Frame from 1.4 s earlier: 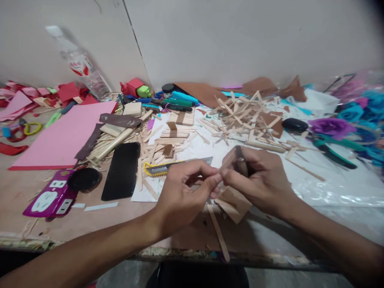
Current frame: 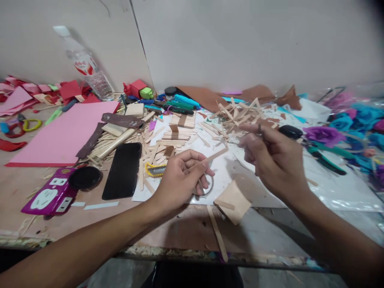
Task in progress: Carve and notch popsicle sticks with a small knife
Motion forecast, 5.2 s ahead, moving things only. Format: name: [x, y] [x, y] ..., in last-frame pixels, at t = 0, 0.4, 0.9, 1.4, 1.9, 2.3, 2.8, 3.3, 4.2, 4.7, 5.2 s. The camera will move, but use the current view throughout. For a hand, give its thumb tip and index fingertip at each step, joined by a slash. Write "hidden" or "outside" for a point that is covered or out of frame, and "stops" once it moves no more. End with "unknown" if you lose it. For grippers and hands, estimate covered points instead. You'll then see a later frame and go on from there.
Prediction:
small metal knife: [259, 132] [232, 157] [216, 164] [217, 165] [217, 165] [217, 167] [218, 167] [218, 164] [220, 166] [219, 164] [218, 163]
left hand: [215, 160]/[207, 164] [212, 158]/[206, 162] [211, 158]/[207, 159] [214, 159]/[208, 162] [213, 162]/[210, 164] [212, 168]/[210, 168] [213, 170]/[210, 169] [213, 167]/[211, 165] [217, 170]/[211, 172] [213, 162]/[208, 159] [216, 165]/[213, 162]
right hand: [246, 139]/[237, 132] [228, 165]/[223, 157] [218, 169]/[218, 175] [217, 170]/[216, 173] [217, 170]/[213, 175] [218, 173]/[215, 177] [219, 173]/[217, 181] [224, 171]/[223, 181] [227, 171]/[227, 184] [222, 166]/[227, 181] [221, 169]/[225, 180]

